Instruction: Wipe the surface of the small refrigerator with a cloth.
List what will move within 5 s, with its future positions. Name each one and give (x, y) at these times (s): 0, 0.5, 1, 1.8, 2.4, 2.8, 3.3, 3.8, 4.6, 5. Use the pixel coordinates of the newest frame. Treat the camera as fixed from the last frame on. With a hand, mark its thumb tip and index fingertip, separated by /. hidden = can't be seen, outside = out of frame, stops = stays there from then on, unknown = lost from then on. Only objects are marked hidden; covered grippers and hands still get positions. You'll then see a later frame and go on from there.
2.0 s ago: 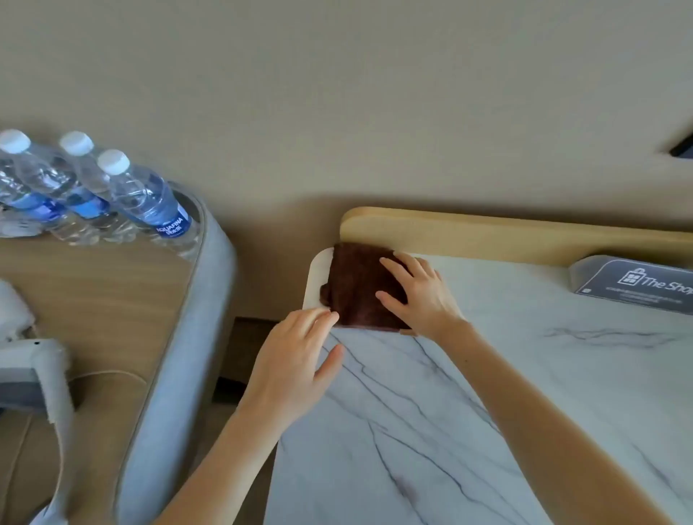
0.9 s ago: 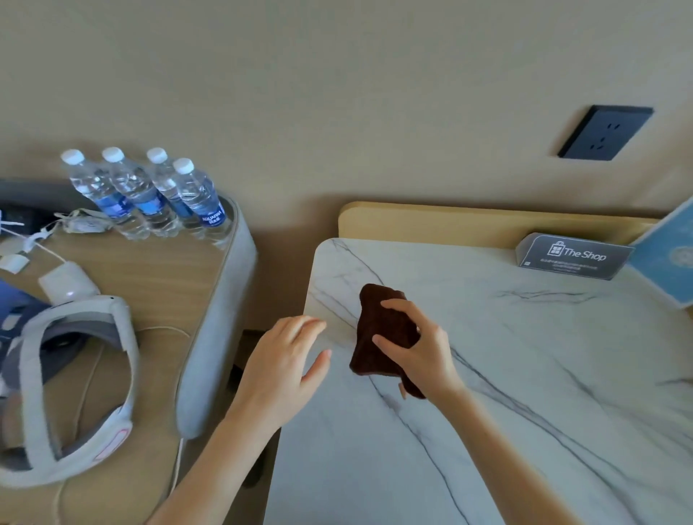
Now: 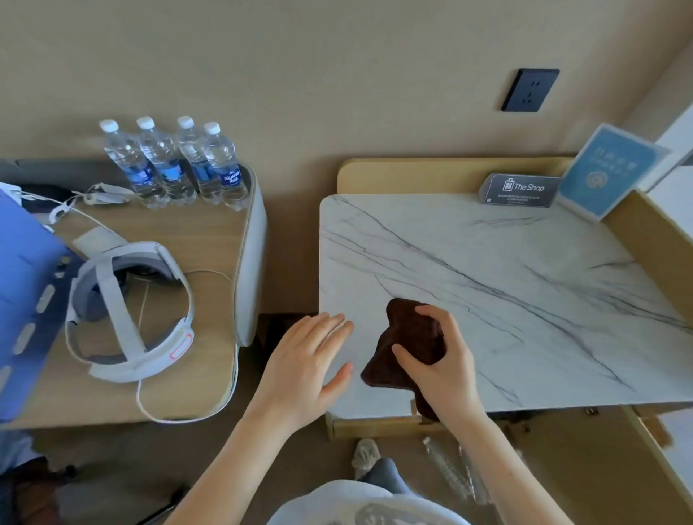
dark brown cloth: (407, 350) outside outside outside outside (643, 518) (537, 467) (540, 449) (489, 404) (498, 403)
left hand: (352, 359)/(349, 326) outside outside outside outside (590, 514)/(572, 480) (502, 452)/(497, 430) (491, 433)/(487, 411) (452, 402)/(461, 386) (452, 401)/(461, 385)
right hand: (396, 350)/(415, 313) outside outside outside outside (628, 523)/(641, 492) (526, 468)/(537, 453) (532, 445)/(551, 433) (474, 402)/(486, 388) (478, 401)/(485, 389)

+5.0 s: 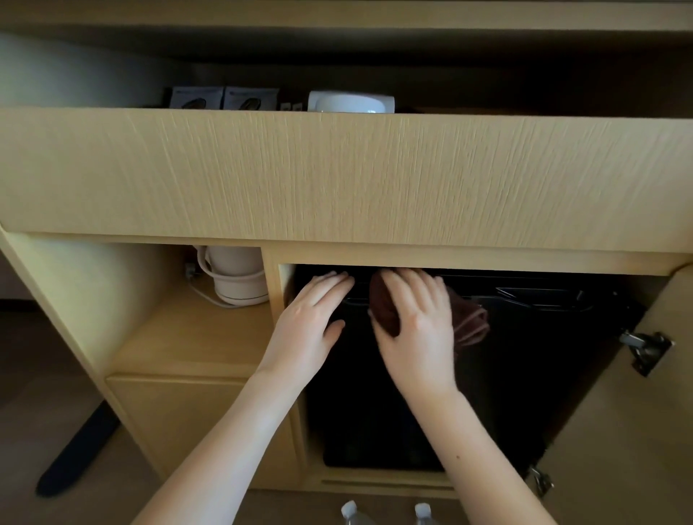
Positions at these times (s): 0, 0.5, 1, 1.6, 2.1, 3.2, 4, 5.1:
dark brown cloth: (420, 310) (441, 306) (497, 307) (419, 310) (399, 306) (528, 313) (569, 320) (555, 345)
left hand: (337, 324)/(348, 279) (340, 323)/(350, 278) (340, 319)/(349, 276) (345, 320)/(346, 278) (338, 314)/(332, 276) (438, 308)/(428, 274) (436, 309)/(428, 281) (437, 310)/(427, 280)
right hand: (380, 308)/(389, 273) (400, 288)/(432, 273) (473, 288)/(500, 273) (381, 302)/(398, 275) (369, 304)/(383, 274) (506, 300)/(532, 275) (553, 312)/(584, 284) (535, 332)/(583, 315)

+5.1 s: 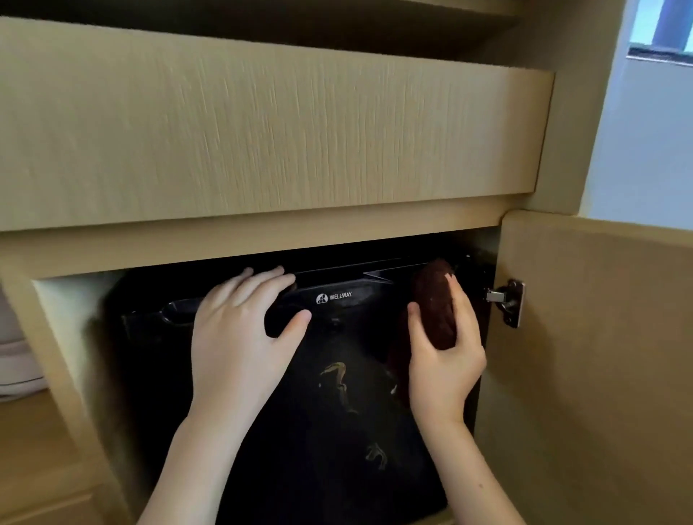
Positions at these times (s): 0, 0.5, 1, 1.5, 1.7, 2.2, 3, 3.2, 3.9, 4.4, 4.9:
dark brown cloth: (433, 316) (440, 344) (451, 343) (419, 338) (456, 367) (458, 355) (399, 343) (385, 351) (390, 343) (405, 360) (425, 367)
left hand: (303, 310)/(288, 281) (292, 319)/(284, 279) (292, 316)/(286, 281) (293, 319)/(288, 279) (281, 348)/(287, 311) (287, 369)/(292, 335) (276, 375)/(278, 343) (278, 374)/(280, 342) (279, 373)/(285, 336) stops
right hand: (412, 308)/(446, 276) (423, 333)/(458, 302) (437, 331)/(471, 306) (405, 330)/(438, 297) (447, 350)/(477, 328) (445, 345)/(475, 320) (379, 348)/(407, 311) (372, 360)/(391, 318) (377, 350)/(396, 311) (391, 369)/(410, 329) (414, 371)/(436, 338)

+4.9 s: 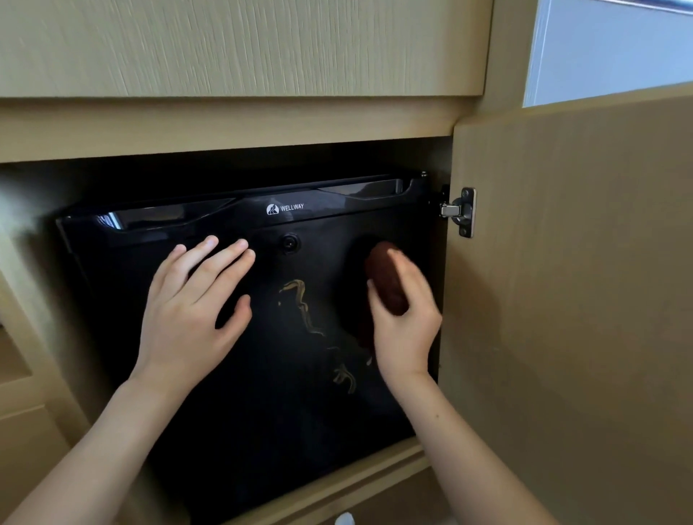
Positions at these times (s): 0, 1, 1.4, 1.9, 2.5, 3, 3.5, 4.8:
dark brown cloth: (386, 284) (396, 345) (403, 341) (366, 277) (335, 248) (310, 267) (294, 310) (334, 327)
left hand: (239, 287)/(243, 250) (241, 286)/(245, 249) (240, 287)/(244, 250) (241, 291)/(246, 249) (240, 291)/(247, 249) (238, 294)/(245, 249) (229, 295)/(226, 254) (245, 309)/(252, 272)
right hand: (376, 289)/(394, 254) (385, 328)/(406, 300) (394, 323)/(415, 297) (349, 281)/(371, 243) (320, 254)/(338, 214) (299, 279)/(312, 232) (290, 328)/(287, 281) (326, 336)/(335, 294)

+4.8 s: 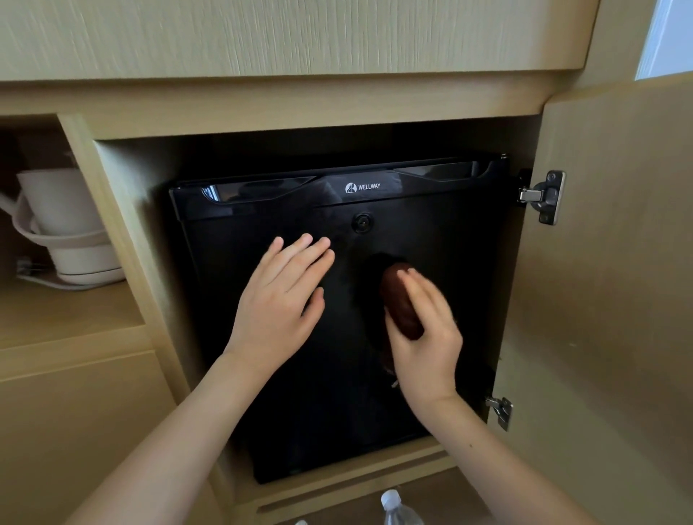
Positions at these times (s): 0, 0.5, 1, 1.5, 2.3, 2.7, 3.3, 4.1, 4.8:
dark brown cloth: (400, 307) (404, 331) (439, 322) (410, 349) (420, 357) (413, 368) (462, 354) (452, 378) (467, 383)
left hand: (317, 283)/(326, 248) (329, 293)/(335, 255) (332, 294)/(337, 255) (333, 294)/(338, 255) (339, 300)/(340, 255) (340, 305)/(342, 257) stops
right hand: (390, 316)/(403, 275) (395, 332)/(404, 294) (428, 311)/(450, 281) (398, 340)/(413, 306) (411, 342)/(429, 311) (403, 354)/(418, 327) (455, 337)/(475, 315) (447, 361)/(463, 345) (464, 362)/(480, 348)

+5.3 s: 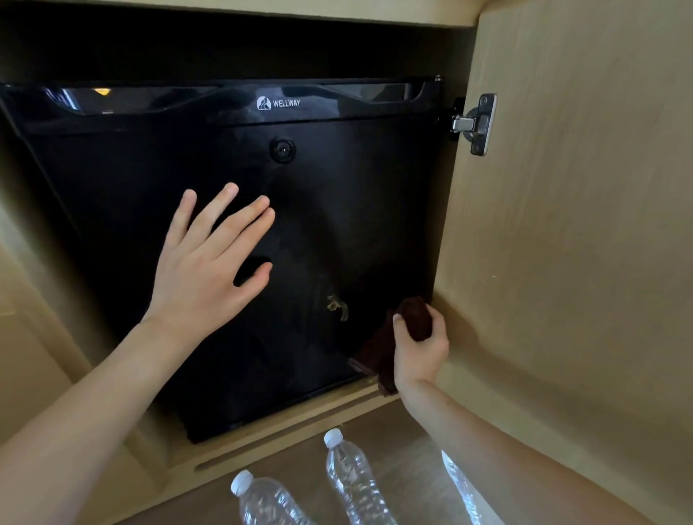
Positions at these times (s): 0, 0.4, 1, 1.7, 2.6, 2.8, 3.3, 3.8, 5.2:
dark brown cloth: (398, 338) (389, 360) (360, 348) (341, 310) (313, 304) (314, 309) (299, 276) (286, 186) (288, 281)
left hand: (262, 251)/(261, 206) (260, 256)/(259, 212) (260, 256)/(261, 212) (260, 259)/(260, 212) (254, 262)/(257, 211) (213, 272)/(214, 213) (203, 259)/(191, 181) (197, 236)/(178, 159) (198, 240)/(188, 181)
right hand: (397, 317)/(415, 305) (386, 339)/(401, 328) (356, 326)/(375, 304) (333, 293)/(351, 265) (300, 290)/(317, 255) (301, 286)/(321, 256) (286, 251)/(306, 217) (268, 166)/(289, 127) (272, 266)/(284, 230)

